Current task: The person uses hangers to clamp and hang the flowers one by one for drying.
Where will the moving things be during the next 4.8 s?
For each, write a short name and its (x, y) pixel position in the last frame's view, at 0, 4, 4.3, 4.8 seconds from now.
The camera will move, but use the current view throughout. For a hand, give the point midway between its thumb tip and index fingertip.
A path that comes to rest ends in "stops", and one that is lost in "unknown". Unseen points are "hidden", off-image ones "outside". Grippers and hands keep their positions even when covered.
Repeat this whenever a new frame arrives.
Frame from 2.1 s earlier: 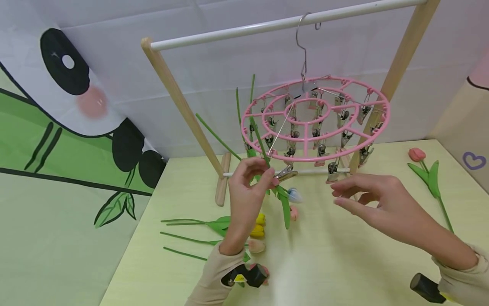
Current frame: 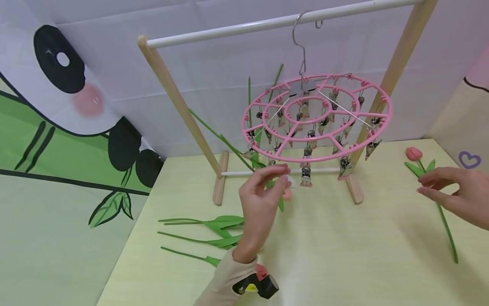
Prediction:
pink tulip: (437, 200) (460, 180) (459, 183) (453, 186)
left hand: (279, 173) (298, 174) stops
right hand: (409, 185) (455, 196) (450, 197) (442, 196)

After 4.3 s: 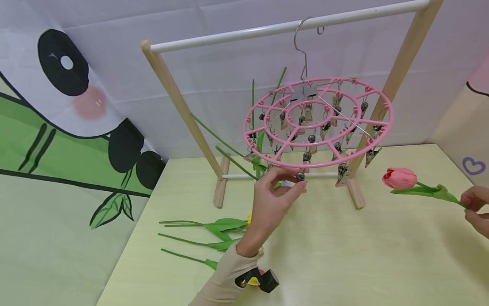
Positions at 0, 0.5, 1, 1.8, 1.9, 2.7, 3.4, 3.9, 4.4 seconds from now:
pink tulip: (451, 198) (439, 202) (421, 207) (415, 209) (413, 208) (401, 208) (392, 203) (387, 203) (384, 201)
left hand: (295, 178) (294, 178) (294, 178) (293, 178) (293, 178) (293, 177) (292, 178) (292, 182) (299, 188)
right hand: (453, 207) (444, 206) (437, 205) (431, 201) (431, 200) (421, 194) (409, 189) (399, 189) (399, 190)

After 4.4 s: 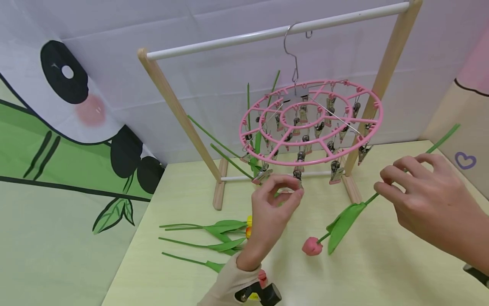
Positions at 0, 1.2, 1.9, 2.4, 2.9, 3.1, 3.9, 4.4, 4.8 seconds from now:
pink tulip: (374, 197) (353, 199) (344, 198) (322, 194) (299, 192) (295, 192) (281, 192) (277, 192) (276, 192)
left hand: (294, 187) (339, 190) (339, 192) (317, 190) (294, 184) (290, 182) (274, 176) (271, 176) (269, 175)
right hand: (387, 186) (353, 197) (347, 202) (350, 198) (339, 189) (331, 188) (295, 185) (285, 178) (290, 182)

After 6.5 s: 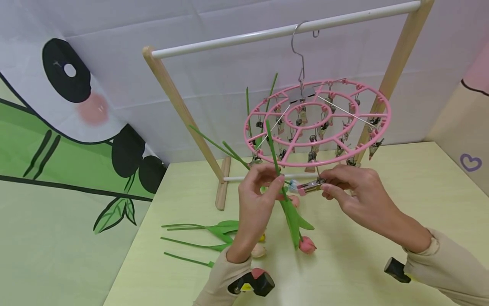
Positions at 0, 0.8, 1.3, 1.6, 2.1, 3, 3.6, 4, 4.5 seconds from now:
pink tulip: (283, 192) (292, 187) (284, 184) (279, 185) (271, 182) (279, 180) (284, 194) stops
left hand: (274, 173) (284, 173) (279, 171) (272, 171) (262, 171) (258, 183) (240, 211) (232, 224) (222, 248)
right hand: (312, 185) (302, 184) (298, 185) (295, 189) (313, 194) (332, 169) (355, 159) (351, 166) (327, 174)

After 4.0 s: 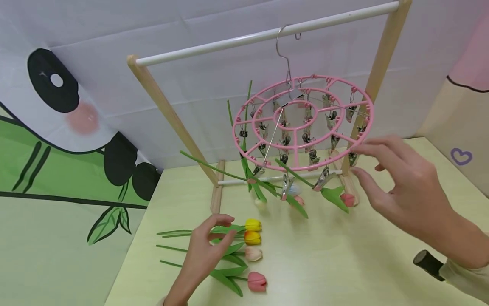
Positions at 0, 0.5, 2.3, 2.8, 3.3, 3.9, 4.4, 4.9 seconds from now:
pink round clip hanger: (303, 122) (299, 124) (287, 123) (288, 126) (287, 124) (287, 129) stops
pink tulip: (215, 273) (215, 273) (209, 270) (208, 270) (205, 269) (202, 259) (201, 254) (204, 251)
left hand: (229, 226) (220, 250) (197, 271) (193, 270) (190, 268) (189, 254) (189, 247) (192, 240)
right hand: (342, 161) (319, 171) (337, 171) (290, 192) (306, 179) (330, 171) (337, 168) (323, 202)

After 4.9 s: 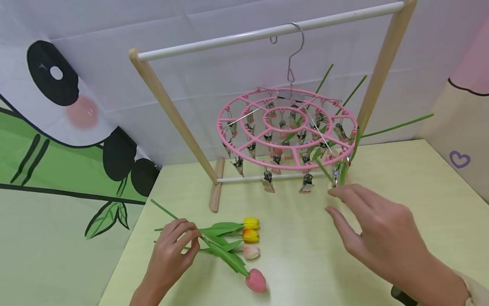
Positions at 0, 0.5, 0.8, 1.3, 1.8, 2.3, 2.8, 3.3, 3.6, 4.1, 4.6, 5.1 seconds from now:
pink tulip: (208, 241) (207, 238) (209, 235) (210, 232) (214, 230) (218, 226) (224, 220) (233, 218) (237, 216) (244, 213) (252, 213) (262, 213)
left hand: (191, 237) (191, 234) (193, 231) (195, 228) (202, 227) (208, 225) (215, 219) (224, 216) (228, 213) (239, 214) (248, 217) (259, 221)
right hand: (322, 200) (302, 190) (298, 182) (293, 182) (300, 185) (302, 185) (303, 184) (306, 184) (309, 181) (304, 194) (280, 205) (255, 216)

